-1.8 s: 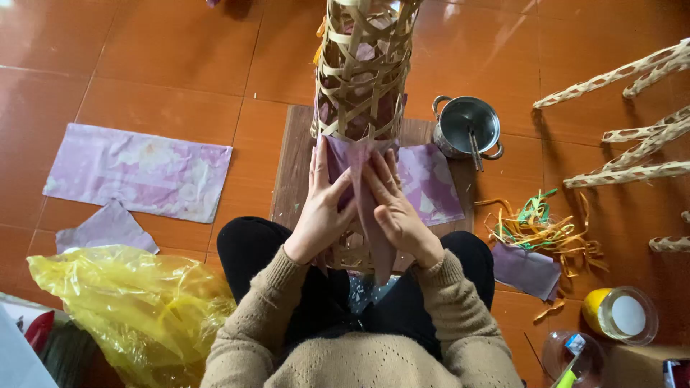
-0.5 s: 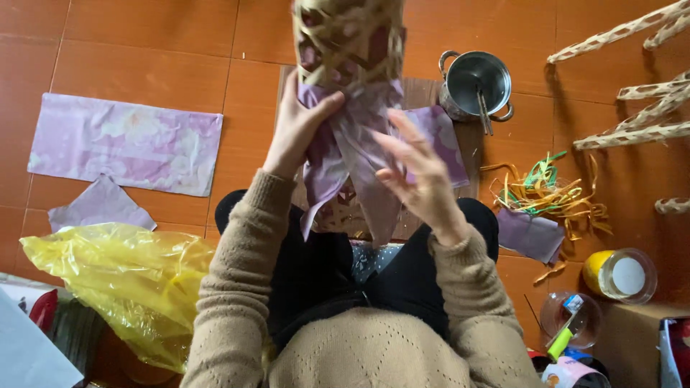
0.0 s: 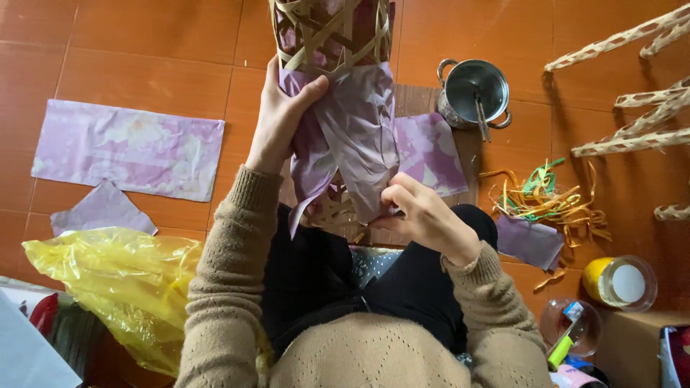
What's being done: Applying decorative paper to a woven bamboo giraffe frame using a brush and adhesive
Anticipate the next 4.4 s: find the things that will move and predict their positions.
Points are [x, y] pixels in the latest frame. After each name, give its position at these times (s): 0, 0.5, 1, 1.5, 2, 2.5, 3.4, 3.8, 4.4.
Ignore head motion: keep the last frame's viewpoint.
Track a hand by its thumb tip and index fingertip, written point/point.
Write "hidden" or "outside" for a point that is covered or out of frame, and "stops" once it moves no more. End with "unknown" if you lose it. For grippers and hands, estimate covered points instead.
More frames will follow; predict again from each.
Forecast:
bamboo giraffe frame partly covered in purple paper: [336, 97] [306, 63] [228, 50] [226, 76] [241, 59] [311, 67] [364, 83] [348, 72] [348, 72]
two-stick glue brush: [482, 116] [482, 116] [482, 116] [482, 116] [482, 116] hidden hidden hidden [543, 122]
left hand: [325, 81]/[302, 48] [283, 53]/[252, 36] [198, 58]/[201, 55] [204, 85]/[209, 75] [210, 83]/[198, 75] [316, 133]/[279, 104] [317, 165]/[293, 136] [311, 203]/[309, 192] [428, 139]/[444, 127]
right hand: [374, 222]/[388, 206] [400, 164]/[407, 158] [363, 170]/[379, 176] [361, 167]/[371, 157] [381, 173]/[378, 169] [387, 152]/[398, 152] [445, 155]/[441, 154] [480, 117]/[482, 121] [540, 175]/[544, 158]

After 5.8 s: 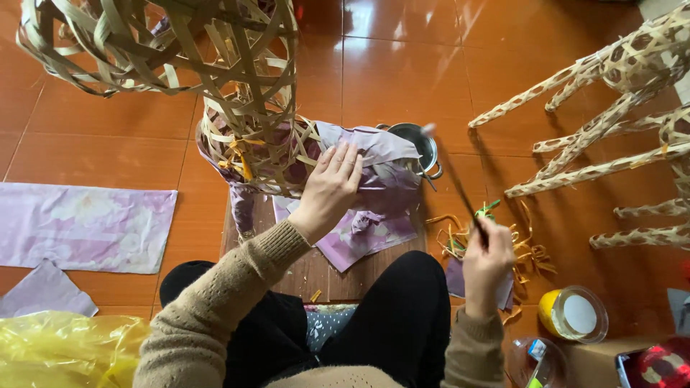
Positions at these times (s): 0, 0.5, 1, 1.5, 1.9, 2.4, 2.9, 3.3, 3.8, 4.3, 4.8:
bamboo giraffe frame partly covered in purple paper: [275, 145] [277, 145] [282, 147] [304, 131] [339, 50] [152, 28] stops
two-stick glue brush: [457, 185] hidden hidden hidden hidden [423, 169] stops
small purple floral paper piece: [458, 277] [458, 277] [458, 277] [458, 277] [458, 277] [458, 277] [458, 277] [458, 277] [497, 273] [453, 224] [293, 225]
left hand: [356, 184]/[360, 157] [351, 190]/[361, 170] [349, 216]/[350, 194] [265, 229]/[236, 205] [217, 148]/[187, 120] [247, 230]/[246, 220] [250, 228]/[253, 227] [259, 225]/[261, 227] [262, 227]/[265, 229] [285, 209]/[287, 201] [284, 216]/[294, 210]
right hand: [469, 226]/[472, 218] [438, 166]/[443, 147] [390, 196]/[394, 168] [353, 223]/[362, 214] [316, 193]/[319, 193] [270, 111]/[267, 106] [370, 244]/[374, 251] [469, 279]/[466, 282] [453, 267]/[473, 271] [412, 246]/[412, 256] [312, 213]/[314, 216]

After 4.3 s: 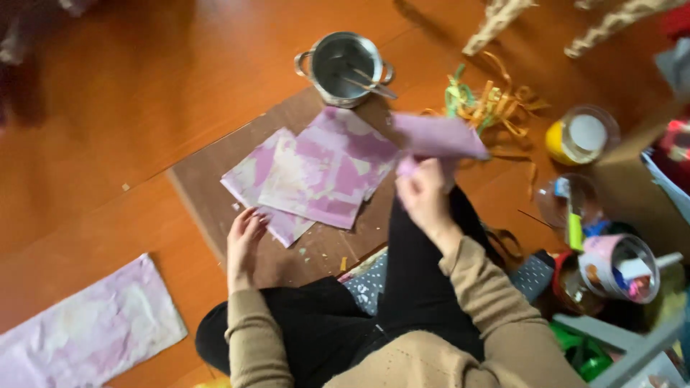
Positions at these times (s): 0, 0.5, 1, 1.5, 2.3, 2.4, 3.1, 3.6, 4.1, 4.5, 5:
two-stick glue brush: [370, 84] [370, 84] [357, 77] [338, 92] [301, 171] [317, 210] [297, 161] [250, 206] [268, 227] [293, 228] [282, 207]
small purple floral paper piece: [437, 140] [296, 238] [272, 188] [276, 182] [268, 182] [268, 183] [270, 184] [271, 182] [272, 180] [276, 181] [279, 183]
left hand: [258, 218]/[254, 207] [262, 224]/[268, 210] [249, 209]/[250, 212] [252, 214]/[250, 212] [255, 221]/[240, 212] [255, 221]/[240, 211] [258, 223]/[242, 213] [257, 220]/[243, 214] [240, 222]/[253, 222] [258, 226]/[260, 225] [257, 228]/[259, 227]
right hand: [404, 180]/[410, 189] [285, 213]/[289, 214] [376, 91]/[375, 85] [355, 114]/[349, 114] [323, 202]/[312, 186] [341, 223]/[333, 211] [326, 192]/[314, 172] [292, 220]/[268, 207] [294, 250]/[286, 234] [309, 248]/[306, 240] [303, 217]/[301, 213]

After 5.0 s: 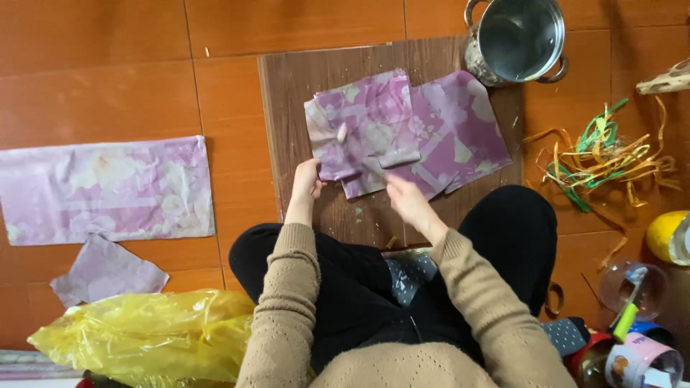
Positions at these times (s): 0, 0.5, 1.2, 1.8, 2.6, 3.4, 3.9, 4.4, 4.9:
two-stick glue brush: [363, 156] [353, 102] [353, 117] [322, 128] [420, 103] [536, 67] stops
bare woven bamboo giraffe frame: [664, 83] [664, 83] [664, 83] [664, 83] [664, 83] [664, 83] outside hidden [487, 77]
right hand: [391, 183]/[388, 175] [382, 149]/[370, 125] [373, 150]/[371, 144] [352, 148]/[348, 142] [437, 139]/[436, 127] outside outside outside outside

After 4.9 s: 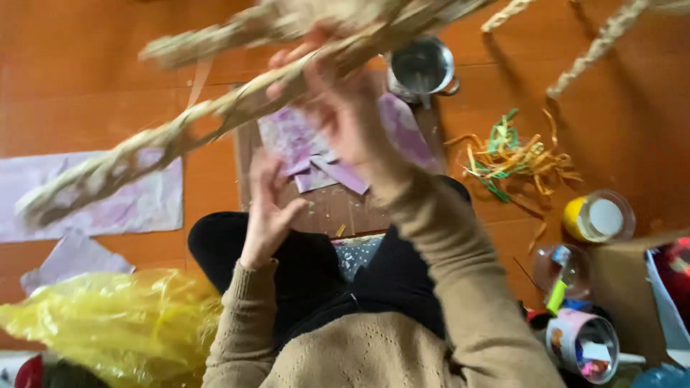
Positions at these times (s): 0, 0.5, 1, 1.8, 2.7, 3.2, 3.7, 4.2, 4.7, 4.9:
small purple floral paper piece: [293, 138] [293, 138] [313, 132] [311, 127] [309, 148] [311, 138] [305, 136] [305, 137] [298, 123] [301, 117]
bare woven bamboo giraffe frame: [323, 38] [215, 133] [216, 126] [254, 149] [246, 148] [243, 149] [242, 143] [245, 136] [244, 139] [235, 136]
left hand: [302, 202]/[273, 159] [225, 168]/[210, 163] [232, 153]/[212, 143] [297, 187]/[289, 162] [259, 123]/[258, 123] [262, 119]/[260, 122] [268, 115]/[265, 122] [286, 98]/[286, 92] [258, 155]/[251, 131] [286, 128]/[284, 104]
right hand: [319, 64]/[307, 54] [300, 154]/[301, 154] [337, 139]/[341, 136] [294, 165]/[295, 156] [348, 108]/[345, 105] [347, 86]/[351, 89] [303, 154]/[298, 115] [300, 153]/[298, 115] [293, 142]/[294, 101] [298, 138]/[293, 97]

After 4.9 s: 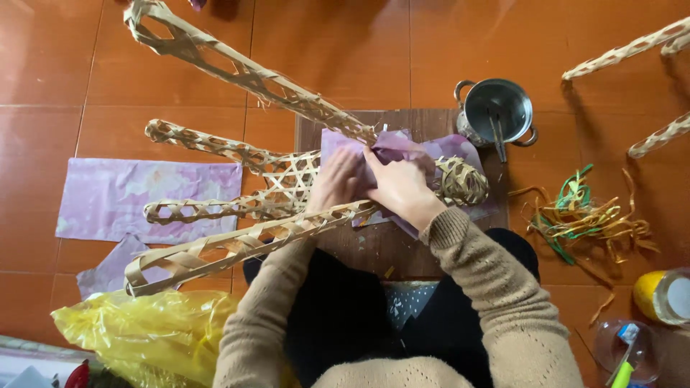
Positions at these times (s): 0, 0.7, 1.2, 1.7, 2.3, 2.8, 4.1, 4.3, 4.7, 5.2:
small purple floral paper piece: [364, 162] [371, 132] [369, 123] [368, 176] [385, 190] [385, 188] [379, 207] [373, 206] [370, 202] [369, 200]
bare woven bamboo giraffe frame: [302, 181] [310, 158] [311, 160] [310, 181] [318, 185] [322, 185] [366, 201] [361, 203] stops
left hand: [353, 178]/[356, 155] [334, 128]/[342, 124] [366, 168]/[356, 148] [376, 157]/[381, 130] [396, 174]/[393, 158] [394, 181]/[395, 151] [360, 178]/[372, 152] [355, 183]/[367, 155] stops
right hand: [367, 192]/[366, 149] [367, 159]/[375, 118] [367, 140]/[377, 101] [382, 204]/[385, 162] [410, 159]/[410, 162] [394, 190]/[398, 164] [413, 235]/[426, 213] [412, 223]/[415, 218] [408, 213]/[408, 214] [404, 211]/[411, 211]

